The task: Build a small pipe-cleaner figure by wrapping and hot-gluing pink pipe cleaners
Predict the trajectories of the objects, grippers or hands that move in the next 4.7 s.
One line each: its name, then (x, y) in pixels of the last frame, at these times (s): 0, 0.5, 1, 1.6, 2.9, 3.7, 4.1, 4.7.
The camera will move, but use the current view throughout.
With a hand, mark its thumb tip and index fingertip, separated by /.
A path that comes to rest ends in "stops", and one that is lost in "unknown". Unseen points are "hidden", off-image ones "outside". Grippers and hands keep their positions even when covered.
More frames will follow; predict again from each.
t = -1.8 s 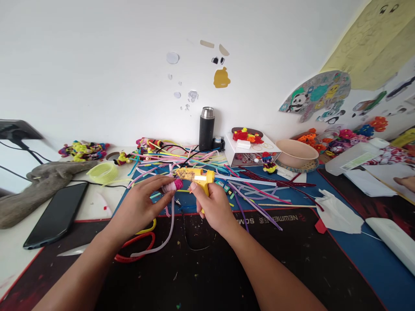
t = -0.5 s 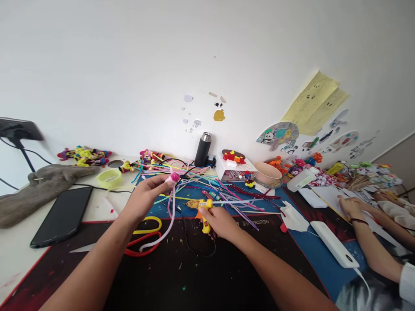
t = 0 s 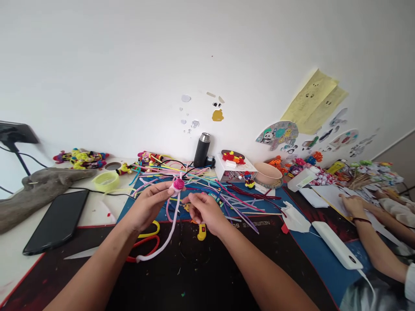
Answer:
long pale pink pipe cleaner: (171, 235) (178, 230) (193, 234) (194, 238) (194, 240) (195, 241) (195, 241) (194, 237)
left hand: (176, 189)/(180, 185) (173, 185)/(175, 183) (176, 182)/(175, 176) (176, 180)/(181, 178) (182, 185)/(182, 182) (182, 184)/(182, 183) (184, 185)/(183, 183) (175, 178)/(179, 180)
right hand: (190, 194)/(184, 205) (180, 187)/(178, 201) (188, 200)/(191, 211) (182, 206)/(186, 217) (181, 209)/(185, 218) (182, 208)/(185, 217) stops

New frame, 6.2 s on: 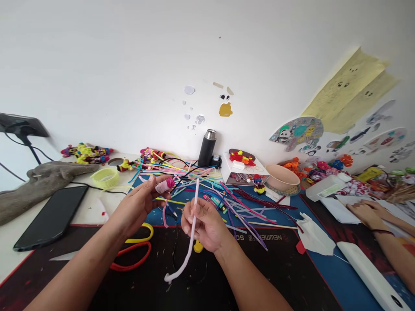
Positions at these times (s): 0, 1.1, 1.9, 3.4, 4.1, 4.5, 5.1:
pink and magenta coiled pipe-cleaner figure: (165, 185) (172, 189) (176, 192) (176, 193) (179, 196) stops
long pale pink pipe cleaner: (192, 238) (189, 239) (189, 248) (187, 248) (181, 206) hidden hidden
left hand: (157, 174)/(170, 176) (166, 183)/(178, 182) (181, 191)/(183, 188) (179, 192)/(180, 187) (180, 194)/(179, 188) (181, 195)/(181, 193) (178, 197)/(179, 195)
right hand: (194, 204)/(196, 216) (174, 213)/(185, 219) (170, 219)/(182, 224) (170, 209)/(174, 214) (178, 204)/(180, 213) (180, 202)/(185, 213) (179, 203)/(184, 211)

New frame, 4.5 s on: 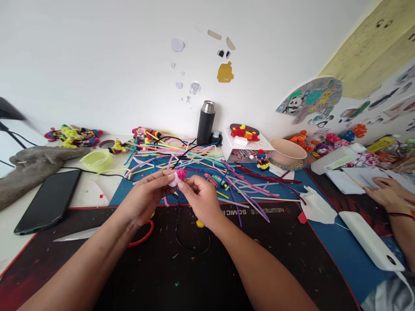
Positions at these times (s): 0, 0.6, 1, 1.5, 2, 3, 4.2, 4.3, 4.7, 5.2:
pink and magenta coiled pipe-cleaner figure: (179, 177) (178, 178) (176, 184) (179, 189) (179, 195) (186, 200) (173, 177) (174, 178) (179, 186) (186, 191)
long pale pink pipe cleaner: hidden hidden hidden (249, 225) (216, 223) (216, 220) (177, 186) (178, 186) hidden hidden
left hand: (177, 175)/(178, 172) (175, 176)/(177, 175) (174, 183)/(179, 176) (174, 188)/(184, 174) (173, 197)/(188, 180) (185, 207)/(190, 190) (175, 178)/(179, 175) (174, 178)/(179, 175) (181, 186)/(185, 186) (190, 193)/(187, 187)
right hand: (178, 182)/(185, 193) (177, 183)/(184, 191) (173, 189)/(183, 186) (176, 195)/(177, 188) (179, 200)/(178, 195) (191, 194)/(188, 201) (175, 192)/(180, 205) (177, 190)/(181, 203) (187, 181)/(185, 189) (191, 176)/(187, 182)

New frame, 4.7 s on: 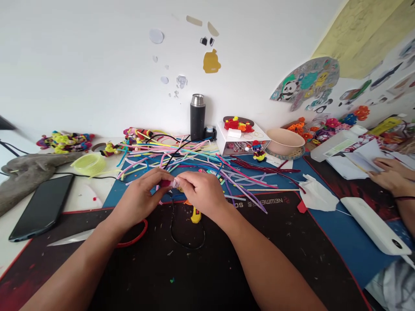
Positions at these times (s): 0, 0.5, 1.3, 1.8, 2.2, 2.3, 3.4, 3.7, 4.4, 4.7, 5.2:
pink and magenta coiled pipe-cleaner figure: (170, 183) (177, 187) (164, 174) (172, 185) (173, 186) (172, 186) (168, 178) (170, 184) (175, 190) (175, 189) (174, 182)
long pale pink pipe cleaner: hidden hidden (168, 183) hidden hidden hidden hidden hidden (189, 171) (185, 171) (196, 198)
left hand: (172, 183)/(176, 182) (178, 189)/(176, 184) (165, 177)/(163, 173) (174, 186)/(173, 183) (175, 189)/(172, 184) (175, 189)/(171, 184) (172, 180)/(167, 176) (175, 184)/(171, 181) (177, 192)/(175, 187) (176, 193)/(174, 187) (176, 185)/(172, 180)
right hand: (178, 177)/(177, 186) (181, 172)/(178, 178) (169, 187)/(178, 202) (179, 178)/(177, 185) (178, 175)/(176, 181) (176, 174)/(174, 181) (176, 184)/(178, 191) (176, 182)/(181, 188) (175, 176)/(183, 187) (177, 172)/(183, 185) (179, 172)/(185, 183)

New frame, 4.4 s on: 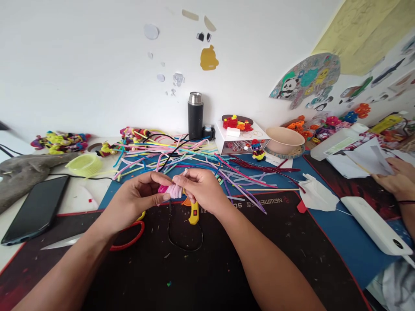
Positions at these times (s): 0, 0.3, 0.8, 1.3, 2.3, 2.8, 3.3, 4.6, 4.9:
pink and magenta coiled pipe-cleaner figure: (171, 191) (171, 190) (170, 183) (172, 180) (164, 177) (166, 180) (166, 184) (162, 186) (161, 185)
long pale pink pipe cleaner: (185, 172) (181, 172) (193, 199) (192, 198) hidden hidden hidden hidden hidden
left hand: (173, 194)/(172, 188) (172, 195)/(170, 188) (172, 187)/(167, 181) (174, 182)/(169, 176) (171, 179)/(166, 172) (174, 180)/(171, 178) (172, 185)/(172, 183) (167, 189)/(170, 184) (166, 188)/(170, 185)
right hand: (171, 177)/(179, 188) (173, 173)/(180, 186) (175, 173)/(182, 183) (178, 172)/(184, 180) (176, 179)/(171, 185) (173, 181)/(176, 188) (166, 182)/(180, 191) (162, 181)/(174, 191) (162, 184)/(173, 189)

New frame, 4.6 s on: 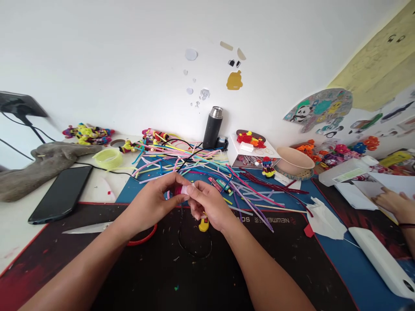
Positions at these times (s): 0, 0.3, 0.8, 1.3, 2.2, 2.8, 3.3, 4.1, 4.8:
long pale pink pipe cleaner: hidden hidden hidden hidden (195, 185) (190, 181) (190, 180) (196, 176) (198, 177)
left hand: (187, 192)/(190, 188) (187, 191)/(190, 189) (188, 192)/(195, 186) (187, 189)/(191, 187) (189, 190)/(193, 183) (189, 189)/(191, 182) (193, 192)/(193, 182) (194, 188)/(194, 180) (195, 190)/(193, 187)
right hand: (185, 185)/(191, 196) (185, 187)/(190, 193) (185, 189)/(191, 194) (185, 186)/(189, 191) (186, 186)/(187, 185) (187, 185)/(188, 184) (192, 182)/(191, 185) (193, 180)/(195, 186) (192, 181)/(195, 185)

